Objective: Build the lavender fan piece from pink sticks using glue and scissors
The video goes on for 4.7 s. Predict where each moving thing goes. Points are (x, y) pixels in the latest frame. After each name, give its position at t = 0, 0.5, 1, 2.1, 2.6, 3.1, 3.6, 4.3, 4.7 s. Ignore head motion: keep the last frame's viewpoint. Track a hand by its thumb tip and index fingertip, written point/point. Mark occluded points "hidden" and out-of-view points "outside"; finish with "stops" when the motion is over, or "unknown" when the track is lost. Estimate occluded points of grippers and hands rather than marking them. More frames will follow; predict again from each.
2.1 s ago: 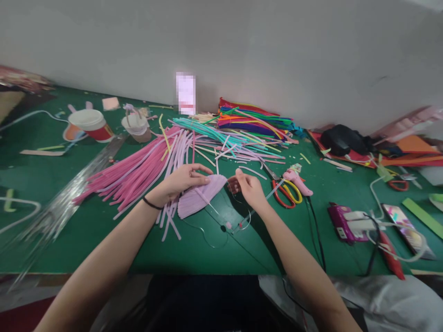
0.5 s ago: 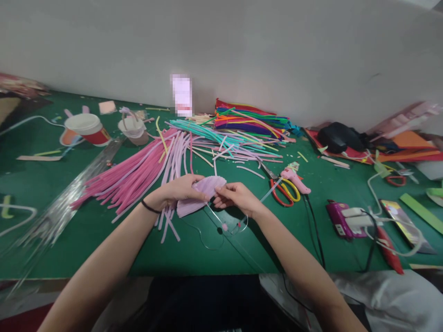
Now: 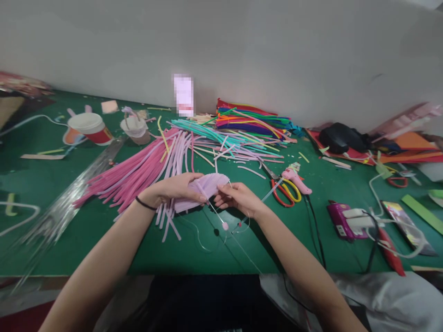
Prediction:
lavender pipe-cleaner fan piece: (201, 192) (204, 191) (203, 192) (202, 193) (200, 194) (193, 205) (193, 205) (200, 191) (205, 197)
left hand: (208, 201)/(213, 185) (211, 201)/(214, 191) (211, 201)/(215, 194) (216, 192)/(215, 192) (216, 193)/(214, 195) (214, 184)/(211, 185) (214, 187)/(211, 188) (206, 177)/(205, 177) (214, 186)/(211, 187)
right hand: (217, 185)/(215, 197) (215, 192)/(215, 199) (216, 189)/(215, 199) (220, 188)/(220, 190) (224, 182)/(225, 185) (216, 188)/(219, 191) (214, 190)/(219, 193) (225, 179)/(223, 184) (219, 180)/(218, 185)

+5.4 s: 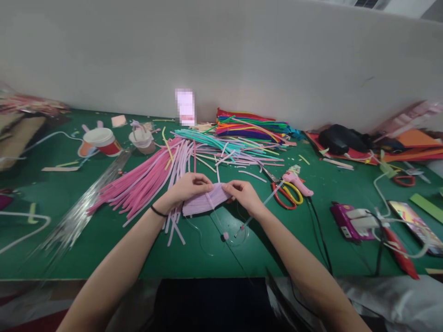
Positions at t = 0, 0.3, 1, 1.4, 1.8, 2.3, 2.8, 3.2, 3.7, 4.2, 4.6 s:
lavender pipe-cleaner fan piece: (206, 200) (207, 195) (221, 177) (224, 175) (227, 189) (226, 202) (228, 206) stops
left hand: (215, 189)/(212, 189) (214, 184)/(211, 186) (200, 166)/(204, 167) (205, 169)/(204, 169) (210, 176)/(208, 180) (216, 183)/(214, 185) (218, 187)/(216, 191) (220, 191)/(217, 195) (220, 193)/(220, 195) (218, 185)/(214, 190) (218, 182)/(215, 190)
right hand: (222, 186)/(222, 190) (224, 184)/(223, 189) (234, 176)/(233, 174) (236, 175)/(235, 173) (230, 179)/(228, 177) (221, 187)/(223, 190) (221, 187)/(223, 192) (221, 187)/(222, 191) (219, 198)/(222, 192) (223, 186)/(222, 188) (224, 184)/(223, 188)

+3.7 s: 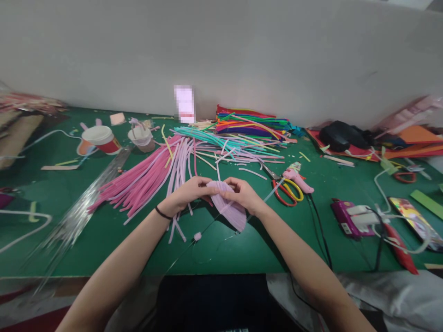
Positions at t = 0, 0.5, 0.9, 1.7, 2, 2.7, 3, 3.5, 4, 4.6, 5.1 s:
lavender pipe-cleaner fan piece: (228, 204) (229, 201) (229, 203) (229, 201) (227, 199) (230, 192) (245, 178) (232, 175) (224, 175) (221, 176) (220, 173)
left hand: (221, 190)/(220, 193) (218, 182)/(214, 187) (218, 180)/(215, 188) (215, 180)/(212, 185) (213, 178)/(209, 182) (201, 161)/(216, 182) (202, 161)/(214, 171) (213, 174)/(214, 178) (215, 176)/(216, 177) (216, 181)/(215, 179) (195, 157)/(213, 168)
right hand: (220, 196)/(222, 189) (223, 184)/(222, 185) (224, 182)/(223, 186) (225, 180)/(224, 185) (232, 173)/(223, 185) (235, 181)/(229, 173) (256, 170)/(259, 172) (251, 166)/(245, 165) (237, 178)/(230, 168) (227, 188)/(227, 174) (231, 178)/(231, 168)

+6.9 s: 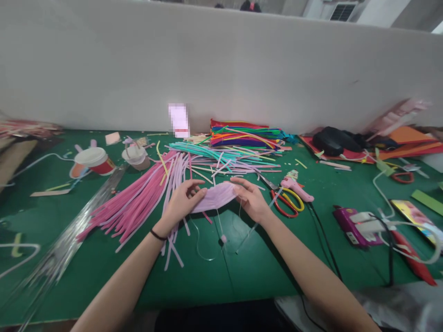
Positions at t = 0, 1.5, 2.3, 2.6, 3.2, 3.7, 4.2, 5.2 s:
lavender pipe-cleaner fan piece: (213, 197) (195, 211) (185, 208) (187, 208) (193, 211) stops
red and yellow handled scissors: (282, 197) (279, 194) (302, 220) (317, 236) (237, 192) (242, 199) stops
left hand: (208, 191)/(206, 185) (206, 204)/(206, 197) (198, 195)/(198, 191) (203, 196)/(206, 186) (206, 205)/(207, 191) (205, 204)/(209, 188) (205, 204)/(210, 188) (210, 197)/(210, 186)
right hand: (235, 188)/(232, 180) (286, 201)/(289, 203) unknown

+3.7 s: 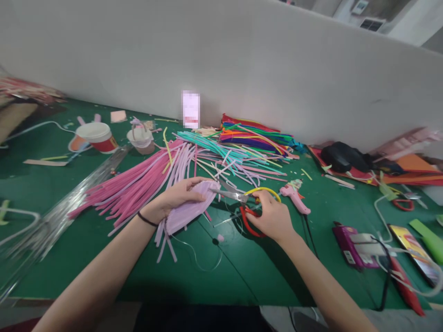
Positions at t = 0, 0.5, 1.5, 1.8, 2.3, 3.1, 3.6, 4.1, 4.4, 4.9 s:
lavender pipe-cleaner fan piece: (192, 207) (193, 207) (195, 207) (195, 208) (196, 209) (196, 208) (195, 209) (199, 214) (201, 213) (204, 218)
red and yellow handled scissors: (247, 201) (247, 200) (249, 200) (249, 198) (250, 197) (249, 192) (252, 191) (253, 192) stops
left hand: (208, 200)/(214, 184) (209, 200)/(215, 185) (214, 194)/(215, 183) (214, 194)/(214, 182) (213, 196)/(214, 182) (213, 193)/(218, 188) (213, 195)/(219, 189) (217, 200)/(221, 192) (219, 200)/(220, 189) (221, 203)/(224, 191)
right hand: (247, 209)/(252, 197) (249, 208)/(253, 197) (249, 207)/(255, 196) (249, 206)/(255, 195) (248, 203)/(256, 194) (253, 190)/(256, 188) (260, 189)/(259, 188) (254, 193)/(263, 186) (248, 198)/(262, 187) (248, 202)/(261, 188)

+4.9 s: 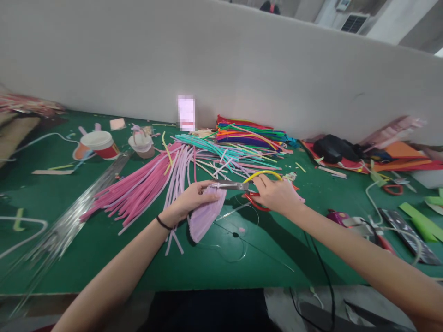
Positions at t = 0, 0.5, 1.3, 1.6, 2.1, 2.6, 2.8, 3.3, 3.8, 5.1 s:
red and yellow handled scissors: (249, 187) (248, 185) (252, 186) (250, 197) (252, 204) stops
left hand: (221, 197)/(223, 186) (221, 197)/(223, 187) (221, 196)/(221, 194) (222, 197)/(220, 198) (222, 198)/(220, 199) (223, 200)/(221, 201) (223, 201)/(221, 200) (221, 194)/(218, 201) (221, 195)/(215, 202) (221, 199)/(220, 197)
right hand: (246, 195)/(257, 181) (250, 188)/(257, 182) (253, 188)/(261, 185) (252, 198)/(261, 199) (219, 186)/(223, 191) (221, 191)/(222, 194) (223, 192)/(224, 194) (221, 191)/(222, 194) (223, 190)/(225, 193) (219, 188)/(221, 193)

